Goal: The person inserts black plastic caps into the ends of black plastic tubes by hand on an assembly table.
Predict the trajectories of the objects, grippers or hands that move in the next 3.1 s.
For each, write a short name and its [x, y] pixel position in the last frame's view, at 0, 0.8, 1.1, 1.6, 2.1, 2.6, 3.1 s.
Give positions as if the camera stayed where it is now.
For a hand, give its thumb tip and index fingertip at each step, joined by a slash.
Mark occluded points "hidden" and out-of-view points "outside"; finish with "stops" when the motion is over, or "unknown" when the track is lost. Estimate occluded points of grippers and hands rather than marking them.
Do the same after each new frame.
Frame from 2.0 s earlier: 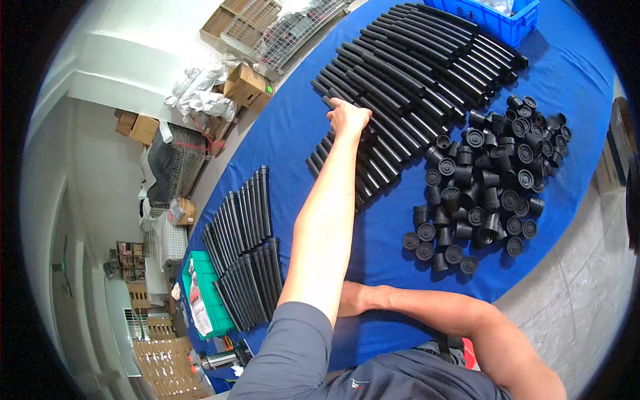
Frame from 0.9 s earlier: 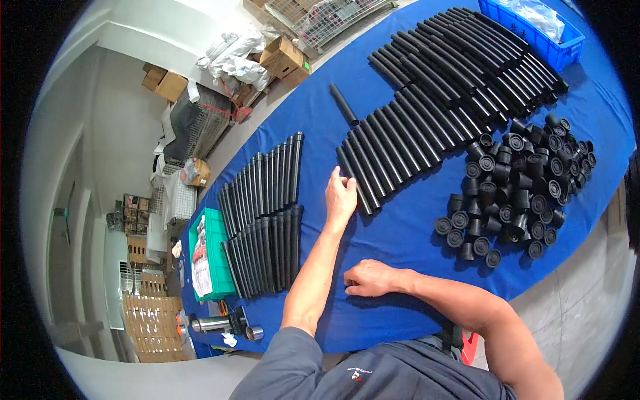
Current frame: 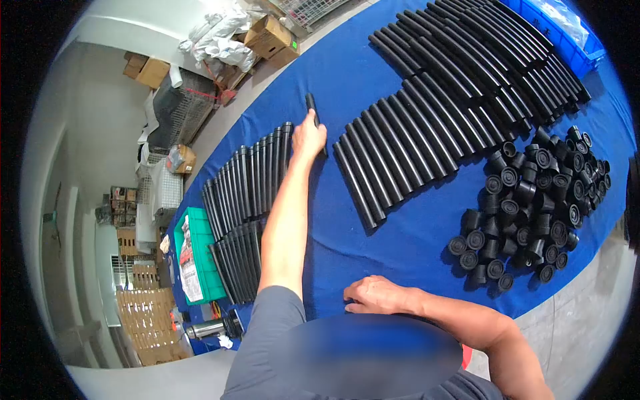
black plastic tube: [316, 122] [345, 200] [350, 198] [353, 198] [351, 200] [330, 237] [323, 255]
bunch of four black plastic tubes: [366, 177] [366, 177] [369, 180] [371, 180] [370, 183] [350, 203] [346, 222]
left hand: [321, 126]/[310, 110] [373, 169]/[336, 149] [382, 167]/[344, 141] [383, 167]/[342, 141] [383, 166]/[348, 134] [367, 206]/[342, 173] [360, 224]/[328, 197]
right hand: [349, 310]/[353, 301] [351, 312]/[355, 303] [352, 311]/[357, 302] [353, 311]/[359, 303] [354, 312]/[358, 303] [354, 334]/[368, 325] [355, 336]/[371, 329]

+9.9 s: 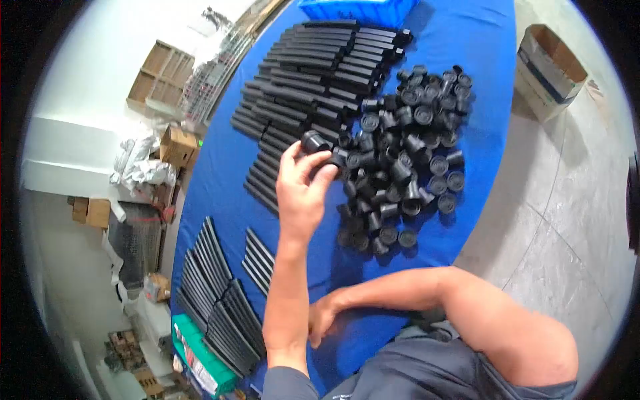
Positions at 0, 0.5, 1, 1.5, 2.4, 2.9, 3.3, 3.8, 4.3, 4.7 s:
black plastic cap: [334, 162] [328, 204] [329, 207] [330, 209] [328, 217] [328, 222] stops
black plastic cap: hidden hidden hidden hidden hidden [388, 154] [383, 152] [299, 197] [312, 205] [297, 196]
left hand: [334, 169]/[329, 154] [330, 197]/[334, 192] [319, 194]/[323, 193] [329, 192]/[331, 194] [392, 187]/[403, 156] [395, 181]/[399, 155] [384, 176]/[394, 155] [309, 208]/[298, 191] [324, 216]/[318, 203] [309, 203]/[303, 195]

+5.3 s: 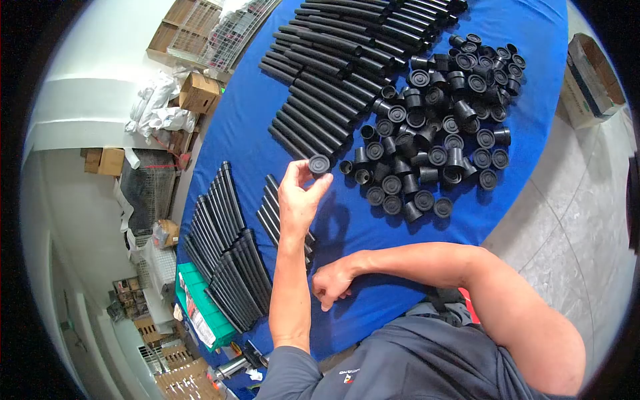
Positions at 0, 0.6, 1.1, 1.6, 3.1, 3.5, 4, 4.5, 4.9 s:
black plastic cap: [319, 165] [340, 186] stops
black plastic cap: hidden hidden hidden hidden hidden hidden [274, 216] [284, 249] [296, 225]
left hand: [329, 177]/[318, 167] [351, 195]/[339, 178] [368, 183]/[352, 166] [451, 169]/[463, 149] [459, 124]/[464, 84] [467, 121]/[466, 121] [280, 225]/[271, 216] [291, 263]/[282, 255] [276, 260]/[264, 255]

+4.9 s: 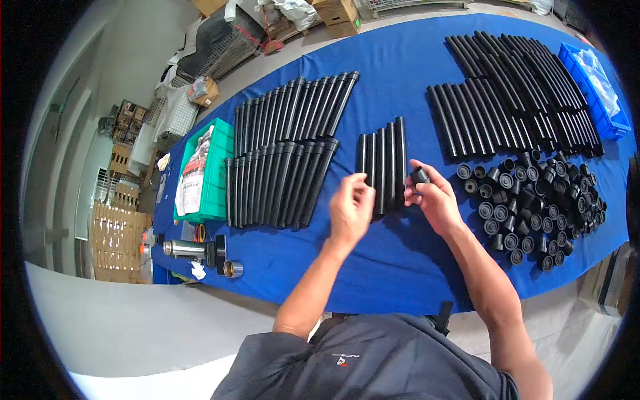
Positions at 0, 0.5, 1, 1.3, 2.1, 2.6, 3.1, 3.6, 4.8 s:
black plastic tube: [360, 168] [352, 177] [356, 185] [367, 181] [376, 167] [361, 173] [364, 258] [367, 265] [363, 247]
bunch of four black plastic tubes: [386, 168] [386, 168] [386, 168] [396, 162] [406, 153] stops
black plastic cap: [420, 177] [418, 188] [419, 195] hidden hidden [404, 243] [389, 252] hidden hidden
left hand: [371, 189]/[363, 176] [356, 180]/[350, 170] [363, 192]/[362, 172] [375, 186]/[375, 171] [382, 168]/[383, 155] [364, 176]/[355, 155] [362, 276]/[365, 263] [360, 265]/[369, 260] [354, 265]/[350, 261]
right hand: [419, 183]/[412, 162] [418, 178]/[404, 180] [412, 184]/[416, 176] [407, 190]/[419, 175] [424, 172]/[431, 166] [386, 238]/[388, 243] [377, 271]/[357, 255] [381, 272]/[361, 262] [377, 262]/[362, 244]

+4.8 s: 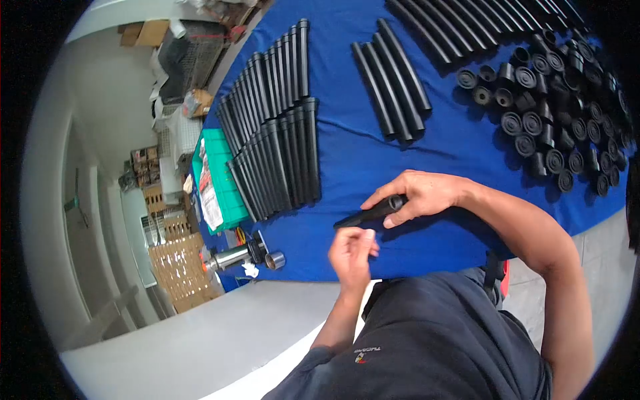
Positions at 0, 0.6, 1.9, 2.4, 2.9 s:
black plastic tube: [370, 213] [374, 216] [327, 220] [358, 217] [359, 212]
left hand: [369, 233]/[365, 229] [378, 228]/[371, 208] [312, 225]/[318, 210] [354, 224]/[374, 218] [370, 216]/[347, 203]
right hand: [389, 227]/[369, 209] [391, 226]/[367, 214] [390, 236]/[366, 201] [381, 215]/[369, 200] [389, 212]/[368, 193]

